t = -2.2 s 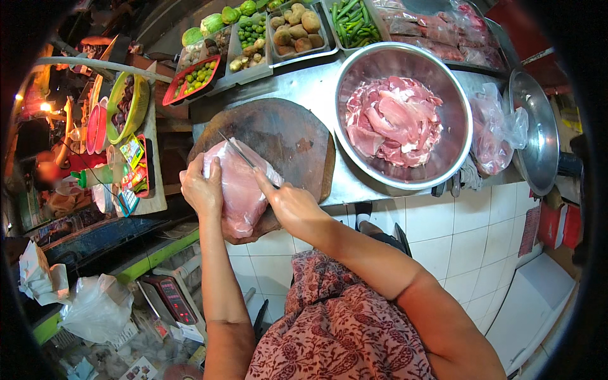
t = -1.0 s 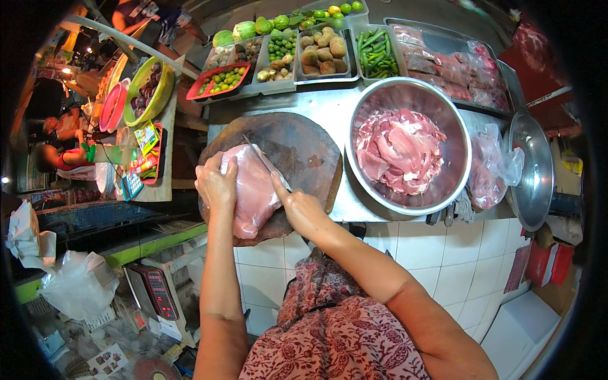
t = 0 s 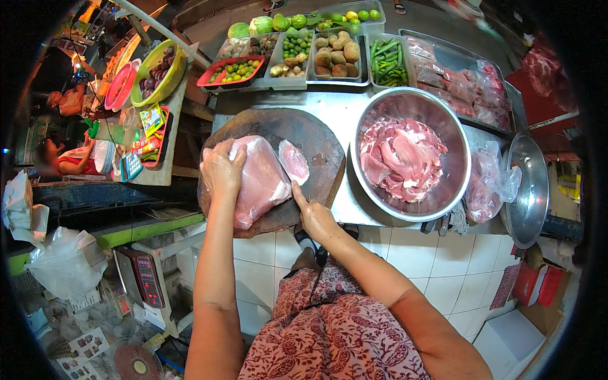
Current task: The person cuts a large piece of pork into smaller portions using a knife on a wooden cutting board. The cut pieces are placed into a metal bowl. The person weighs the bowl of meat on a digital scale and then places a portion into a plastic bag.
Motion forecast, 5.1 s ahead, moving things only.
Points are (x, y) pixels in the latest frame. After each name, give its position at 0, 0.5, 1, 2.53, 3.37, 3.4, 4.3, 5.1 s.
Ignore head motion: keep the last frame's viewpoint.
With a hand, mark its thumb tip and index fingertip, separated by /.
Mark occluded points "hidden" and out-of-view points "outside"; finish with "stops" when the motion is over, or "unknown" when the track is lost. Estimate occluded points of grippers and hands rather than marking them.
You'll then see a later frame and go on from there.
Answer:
kitchen knife with black handle: (287, 178) (282, 172) (338, 182) (428, 210) (250, 169) (250, 168) (256, 166) (252, 163)
large piece of pork: (255, 180) (251, 184) (235, 183) (235, 183) (240, 186) stops
thin pork slice: (294, 161) (294, 161) (288, 153) (382, 141) (411, 148) stops
left hand: (242, 148)/(233, 142) (230, 160)/(222, 154) (304, 167)/(296, 152) (361, 145)/(343, 118) (223, 153)/(211, 148) stops
right hand: (309, 215)/(299, 183) (303, 203)/(293, 174) (355, 223)/(354, 195) (417, 247)/(433, 222) (281, 207)/(265, 174) (283, 207)/(266, 175) (289, 211)/(272, 176) (282, 202)/(266, 169)

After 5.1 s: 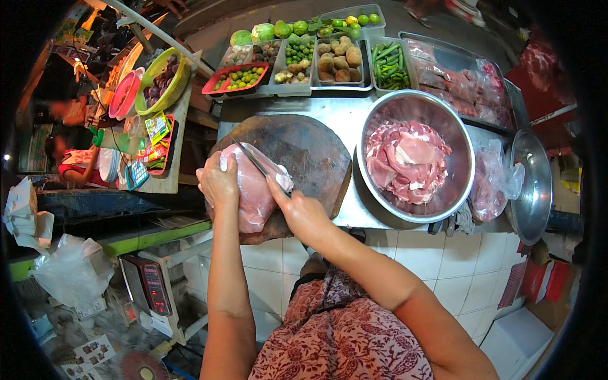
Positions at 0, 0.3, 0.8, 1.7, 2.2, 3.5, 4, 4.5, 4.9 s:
kitchen knife with black handle: (260, 169) (250, 157) (259, 164) (273, 173) (276, 174) (272, 167) (265, 159) stops
right hand: (290, 207)/(274, 174) (283, 200)/(268, 167) (288, 204)/(273, 170) (310, 218)/(293, 188) (312, 217)/(294, 188) (306, 207)/(290, 179) (297, 195)/(279, 168) stops

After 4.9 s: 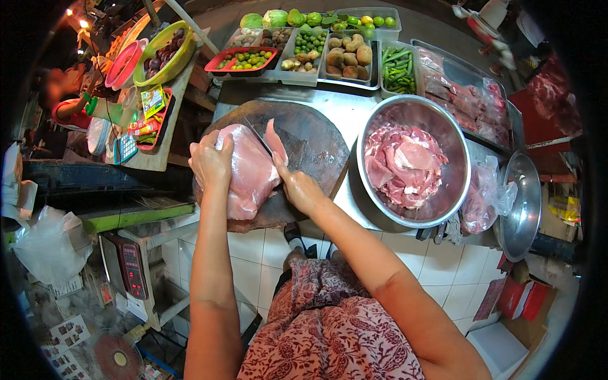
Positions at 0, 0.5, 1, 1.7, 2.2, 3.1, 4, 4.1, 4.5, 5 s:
kitchen knife with black handle: (265, 146) (268, 146) (279, 166) (369, 171) (424, 222) (254, 148) (251, 148) (249, 143) (258, 147) (255, 138)
thin pork slice: (276, 142) (276, 142) (276, 142) (313, 125) (370, 122) (385, 137) stops
left hand: (231, 137)/(218, 131) (233, 136)/(219, 131) (230, 136)/(221, 130) (319, 154)/(318, 127) (359, 117)/(350, 97) (222, 142)/(210, 136) (238, 144)/(222, 133) stops
right hand: (292, 184)/(278, 153) (294, 186)/(281, 155) (302, 198)/(289, 169) (369, 214)/(384, 181) (411, 254)/(430, 231) (281, 183)/(268, 145) (281, 196)/(269, 159) (279, 193)/(268, 156) (285, 191)/(274, 156) (279, 174)/(269, 141)

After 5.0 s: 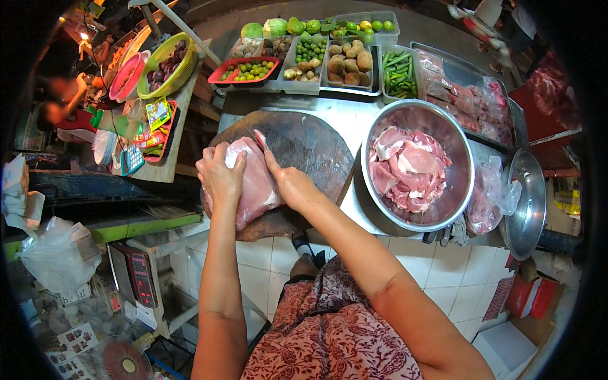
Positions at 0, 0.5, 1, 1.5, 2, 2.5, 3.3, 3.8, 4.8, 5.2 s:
kitchen knife with black handle: (260, 148) (271, 159) (279, 170) (326, 184) (370, 192) (348, 175) (324, 170) (323, 181) (307, 177) (333, 194)
large piece of pork: (250, 182) (250, 182) (250, 180) (225, 177) stops
small pork strip: (261, 141) (261, 141) (261, 141) (261, 141) (301, 146) (321, 173) (315, 172) (317, 169) (306, 169) (309, 172)
left hand: (242, 156)/(227, 146) (242, 157)/(228, 146) (239, 154)/(226, 146) (245, 141)/(239, 130) (295, 142)/(292, 131) (304, 180)/(293, 164) (314, 165)/(293, 145) (314, 166)/(294, 145) (292, 164)/(290, 162) (293, 167)/(294, 166)
right hand: (285, 184)/(275, 151) (294, 193)/(283, 164) (302, 206)/(292, 177) (339, 219)/(342, 188) (373, 225)/(371, 210) (356, 208)/(361, 183) (335, 200)/(334, 177) (333, 208)/(334, 183) (332, 222)/(324, 191) (339, 222)/(344, 194)

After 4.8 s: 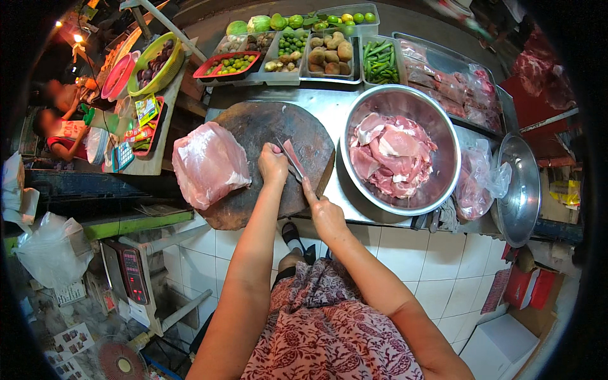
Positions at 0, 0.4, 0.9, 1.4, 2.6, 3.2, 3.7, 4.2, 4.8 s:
kitchen knife with black handle: (293, 164) (318, 181) (444, 187) (469, 157) (466, 149) (324, 157) (175, 209) (130, 215) (124, 246)
metal bowl of sliced pork: (400, 149) (400, 149) (400, 149) (396, 149) (365, 173) (205, 265) (161, 307) (129, 294) (113, 282)
small pork strip: (293, 158) (295, 161) (305, 154) hidden hidden hidden hidden hidden hidden
left hand: (279, 154)/(276, 152) (279, 157)/(281, 155) (304, 153)/(307, 144) (340, 153)/(333, 140) (305, 178)/(299, 174) (153, 281)/(151, 280) (150, 326)/(147, 324) (131, 318)/(130, 316) (115, 285)/(114, 284)
right hand: (319, 210)/(309, 178) (325, 208)/(329, 181) (430, 224)/(451, 205) (449, 182)/(455, 180) (448, 154)/(449, 148) (308, 175)/(313, 167) (180, 223)/(183, 217) (135, 228)/(138, 223) (122, 247)/(125, 242)

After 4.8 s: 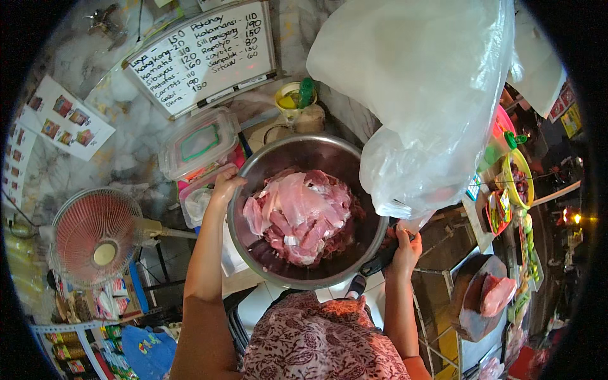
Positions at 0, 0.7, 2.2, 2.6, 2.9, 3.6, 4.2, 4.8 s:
kitchen knife with black handle: (407, 230) (431, 254) (469, 291) (473, 291) (472, 290) (473, 298) (471, 302) (471, 304)
left hand: (244, 178)/(244, 175) (230, 166)/(225, 165) (292, 201)/(284, 198) (283, 196)/(273, 189) (286, 202)/(280, 190) (282, 178)/(278, 174) (273, 196)/(268, 191) (279, 213)/(276, 209)
right hand: (401, 225)/(404, 222) (425, 253)/(424, 251) (463, 292)/(460, 291) (469, 291)/(465, 291) (469, 291)/(465, 292) (470, 299)/(465, 301) (470, 303)/(465, 304) (469, 305)/(465, 307)

